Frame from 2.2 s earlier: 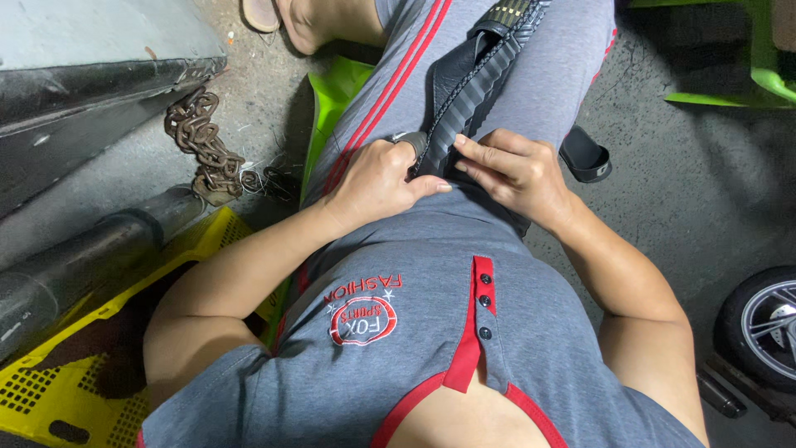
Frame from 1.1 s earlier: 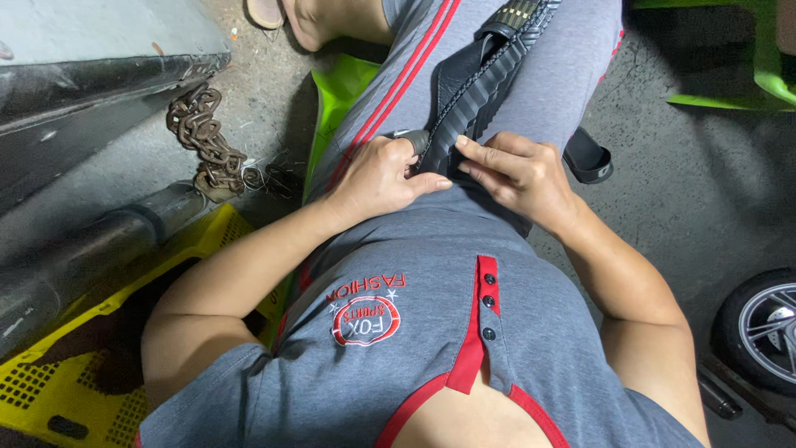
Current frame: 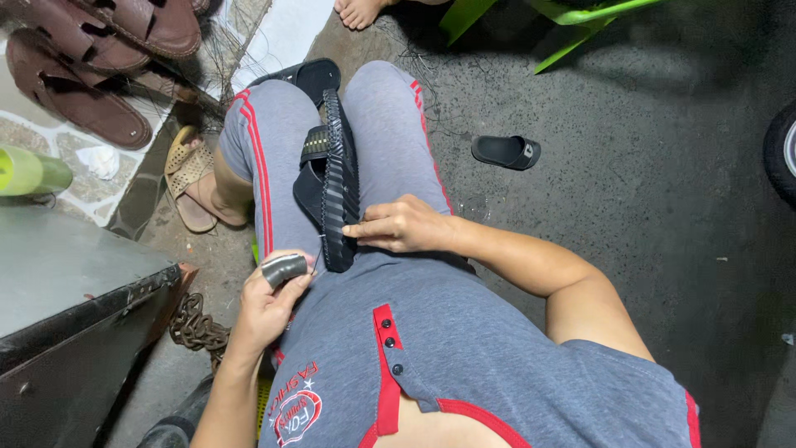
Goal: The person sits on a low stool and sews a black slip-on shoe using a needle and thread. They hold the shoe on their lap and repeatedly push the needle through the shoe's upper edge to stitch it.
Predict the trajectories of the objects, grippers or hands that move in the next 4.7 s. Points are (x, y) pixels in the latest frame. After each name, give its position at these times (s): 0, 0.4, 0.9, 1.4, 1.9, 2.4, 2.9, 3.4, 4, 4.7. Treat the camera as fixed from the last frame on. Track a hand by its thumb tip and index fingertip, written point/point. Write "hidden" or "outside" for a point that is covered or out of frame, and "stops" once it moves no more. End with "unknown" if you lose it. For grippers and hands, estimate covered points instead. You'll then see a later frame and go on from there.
black sandal with gold-striped strap: (331, 178) (325, 187) (318, 197) (309, 196) (329, 186) (313, 187) (303, 186) (304, 185) (304, 179) (303, 175)
wooden-handled sewing awl: (348, 234) (339, 238) (326, 244) (344, 243) (362, 242) (380, 241) (393, 225) (375, 225) (359, 228) (348, 223)
left hand: (312, 275)/(314, 272) (320, 249)/(320, 246) (306, 254)/(300, 254) (303, 252)/(301, 262) (324, 246)/(314, 252) (352, 260)/(312, 206) (339, 244)/(315, 213) (326, 225)/(322, 220) (324, 223)/(322, 219) (335, 224)/(324, 207)
right hand: (358, 241)/(346, 236) (357, 245)/(344, 240) (348, 247)/(337, 245) (352, 243)/(336, 241) (388, 240)/(358, 243) (387, 248)/(358, 238) (386, 235)/(376, 224) (365, 236)/(360, 223) (355, 238)/(344, 226) (346, 233)/(336, 212)

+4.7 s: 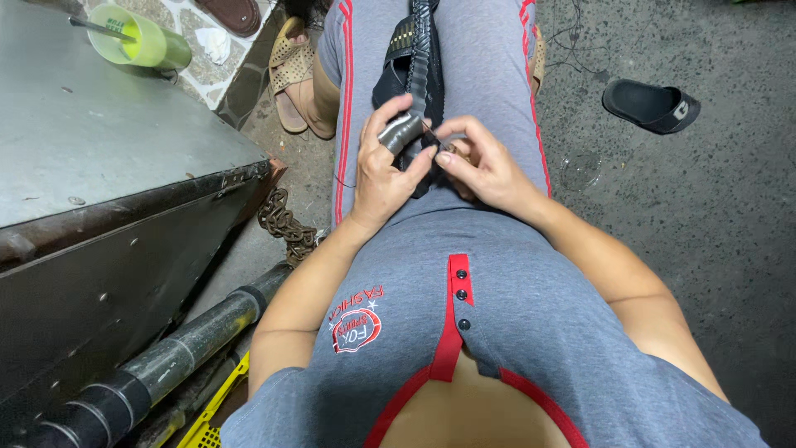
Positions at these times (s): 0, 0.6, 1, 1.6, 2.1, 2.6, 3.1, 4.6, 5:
black sandal with gold-striped strap: (413, 81) (417, 93) (410, 98) (430, 94) (444, 84) (286, 108) (306, 178) hidden hidden
wooden-handled sewing awl: (448, 148) (475, 179) (482, 175) (491, 169) (502, 174) (524, 168) (520, 124) (596, 88) (749, 99)
left hand: (433, 146)/(427, 124) (431, 145)/(399, 102) (437, 171)/(375, 108) (434, 169)/(397, 113) (418, 83)/(411, 56) (275, 148)/(274, 134) (319, 197)/(317, 200) outside outside
right hand: (442, 159)/(437, 133) (477, 150)/(483, 151) (561, 132)/(576, 134) (464, 171)/(462, 170) (470, 182)/(468, 172) (493, 197)/(491, 185) (490, 148)/(484, 132) (557, 80)/(558, 73) (700, 65)/(718, 28)

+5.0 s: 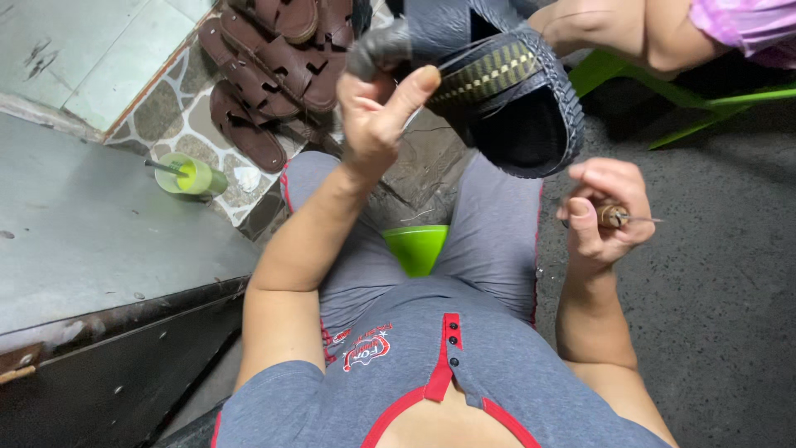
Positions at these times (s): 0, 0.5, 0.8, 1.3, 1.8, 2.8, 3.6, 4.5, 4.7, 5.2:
black sandal with gold-striped strap: (491, 77) (579, 113) outside (583, 73) (506, 31) (443, 231) (421, 215) (427, 222) (431, 223) (434, 224)
wooden-handled sewing awl: (613, 217) (695, 171) outside (733, 93) (622, 63) (458, 175) (466, 222) (476, 230) stops
black sewing thread: hidden hidden (490, 182) hidden hidden (444, 266) stops
left hand: (434, 77)/(407, 98) (420, 169)/(419, 153) (274, 109)/(273, 108) (542, 181)/(535, 140) (495, 142)/(477, 93) (303, 422)/(307, 436) (420, 208)/(421, 179) (448, 210)/(450, 177) (454, 210)/(452, 176) (458, 212)/(453, 180)
right hand: (580, 197)/(585, 177) (651, 136)/(692, 110) outside (678, 67)/(716, 35) (585, 17)/outside (448, 200)/(440, 186) (467, 229)/(455, 202) (482, 244)/(458, 221) stops

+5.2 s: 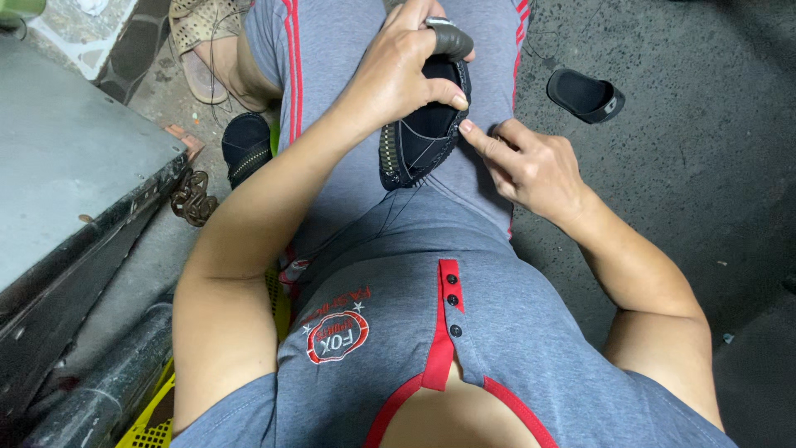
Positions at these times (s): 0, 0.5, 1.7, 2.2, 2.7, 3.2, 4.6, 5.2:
wooden-handled sewing awl: (488, 137) (483, 141) (481, 135) (489, 137) (530, 162) (506, 158) (491, 165) (521, 152)
black sewing thread: (433, 178) hidden (438, 128) (449, 132) (476, 140) (458, 136) (447, 151) (454, 150)
left hand: (466, 109)/(469, 54) (469, 125)/(443, 86) (431, 135)/(426, 89) (443, 135)/(437, 90) (427, 111)/(424, 89) (437, 166)/(437, 156) (427, 151)/(428, 155) (431, 155)/(427, 163)
right hand: (494, 155)/(467, 126) (478, 154)/(465, 130) (485, 140)/(461, 125) (486, 159)/(463, 126) (537, 186)/(513, 146) (468, 158)/(476, 148) (469, 169)/(457, 152) (513, 166)/(509, 151)

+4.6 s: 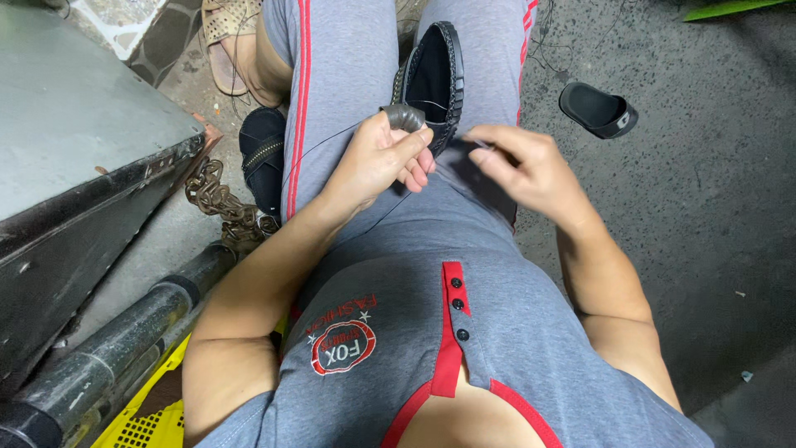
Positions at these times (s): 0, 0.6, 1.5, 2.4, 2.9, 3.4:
wooden-handled sewing awl: (495, 149) (525, 136) hidden (504, 119) (522, 126) (530, 126)
black sewing thread: (453, 137) (459, 137) (446, 110) (467, 110) (481, 129) (487, 126)
left hand: (432, 133)/(434, 139) (437, 138)/(433, 147) (422, 110)/(422, 88) (387, 91)/(389, 87) unknown
right hand: (473, 152)/(462, 135) (516, 149)/(512, 135) (717, 61)/(699, 41) (468, 117)/(479, 123) (479, 133)/(485, 130) (487, 139)/(498, 140)

